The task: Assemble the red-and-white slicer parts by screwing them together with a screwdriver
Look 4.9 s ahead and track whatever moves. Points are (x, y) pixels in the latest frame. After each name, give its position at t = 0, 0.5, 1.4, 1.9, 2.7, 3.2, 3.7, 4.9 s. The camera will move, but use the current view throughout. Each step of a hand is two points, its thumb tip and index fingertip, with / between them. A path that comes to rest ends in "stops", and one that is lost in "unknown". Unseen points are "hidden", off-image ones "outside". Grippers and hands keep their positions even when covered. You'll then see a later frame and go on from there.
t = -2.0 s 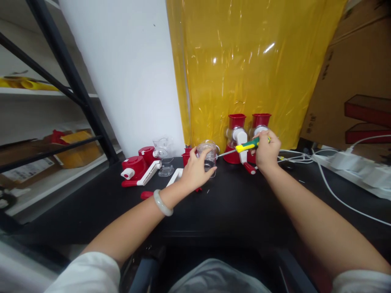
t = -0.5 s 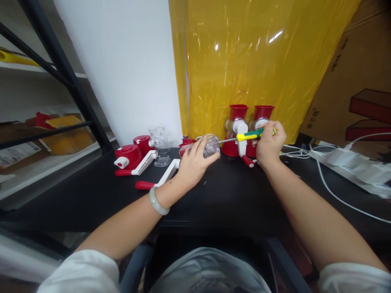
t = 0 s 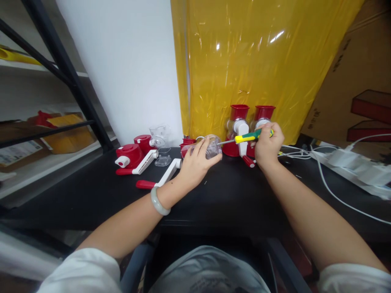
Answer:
green and yellow screwdriver: (244, 138) (241, 139) (238, 140) (235, 140) (232, 143) stops
clear plastic slicer housing: (210, 148) (210, 149) (208, 153) (206, 154) (203, 158) (204, 158) stops
left hand: (206, 160)/(220, 154) (207, 161)/(221, 156) (204, 163)/(220, 157) (199, 165)/(216, 158) (196, 167)/(207, 146) (199, 165)/(203, 144) (199, 164)/(204, 144) (203, 162)/(204, 145)
right hand: (267, 122)/(260, 131) (263, 123)/(257, 132) (255, 126)/(252, 130) (245, 131)/(248, 130) (243, 132)/(243, 138) (245, 134)/(244, 136) (243, 131)/(242, 136) (241, 136)/(240, 139)

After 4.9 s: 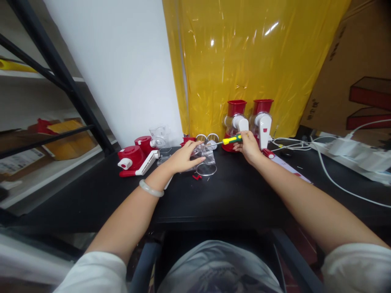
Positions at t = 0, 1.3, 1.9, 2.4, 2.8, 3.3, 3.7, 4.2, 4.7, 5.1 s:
left hand: (204, 160)/(205, 143) (205, 160)/(204, 143) (205, 160)/(204, 143) (205, 160)/(204, 143) (205, 160)/(204, 143) (205, 160)/(205, 143) (204, 160)/(205, 143) (205, 160)/(204, 143) (204, 159)/(201, 143) (204, 160)/(196, 146)

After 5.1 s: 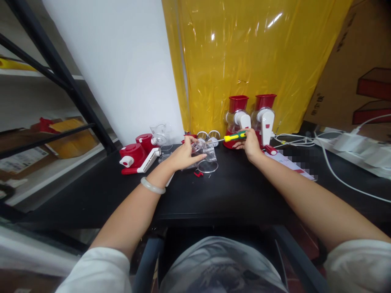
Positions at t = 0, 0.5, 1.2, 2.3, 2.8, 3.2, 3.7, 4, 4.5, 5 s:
left hand: (205, 157)/(197, 143) (205, 156)/(197, 146) (206, 157)/(198, 154) (206, 157)/(199, 156) stops

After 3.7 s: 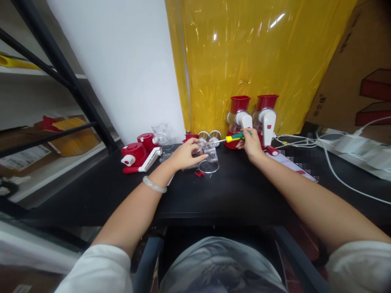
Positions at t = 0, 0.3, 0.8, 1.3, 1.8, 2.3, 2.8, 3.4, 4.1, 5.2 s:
clear plastic slicer housing: (206, 155) (206, 154) (206, 155) (206, 155) (206, 154) (206, 154) (206, 154) (205, 146) stops
left hand: (207, 157)/(202, 155) (206, 157)/(202, 155) (206, 157)/(201, 155) (206, 157)/(202, 155) (206, 157)/(202, 155) (207, 157)/(202, 156) (207, 158)/(202, 154) (207, 155)/(202, 147) stops
right hand: (242, 128)/(243, 131) (242, 128)/(244, 132) (245, 131)/(242, 131) (249, 124)/(243, 134) (245, 127)/(243, 131) (248, 129)/(243, 132) (245, 132)/(243, 130) (251, 124)/(245, 131) stops

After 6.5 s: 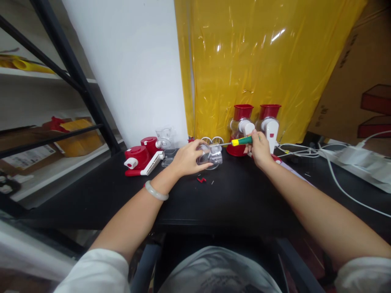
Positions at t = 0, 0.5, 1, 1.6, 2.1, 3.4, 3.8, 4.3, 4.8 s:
green and yellow screwdriver: (240, 142) (237, 143) (236, 145) (236, 145) (237, 149) (238, 145) stops
clear plastic slicer housing: (210, 155) (209, 159) (209, 162) (208, 164) (208, 169) (211, 161) stops
left hand: (211, 165)/(211, 153) (211, 166)/(207, 158) (211, 166)/(205, 153) (223, 166)/(223, 162) (225, 166)/(223, 160) (217, 167)/(215, 142) (206, 172)/(204, 149) stops
right hand: (253, 130)/(250, 137) (247, 134)/(247, 136) (243, 136)/(245, 140) (243, 136)/(245, 141) (244, 138)/(247, 141) (247, 136)/(248, 139) (246, 135)/(248, 141) (249, 137)/(247, 139) (251, 137)/(245, 140)

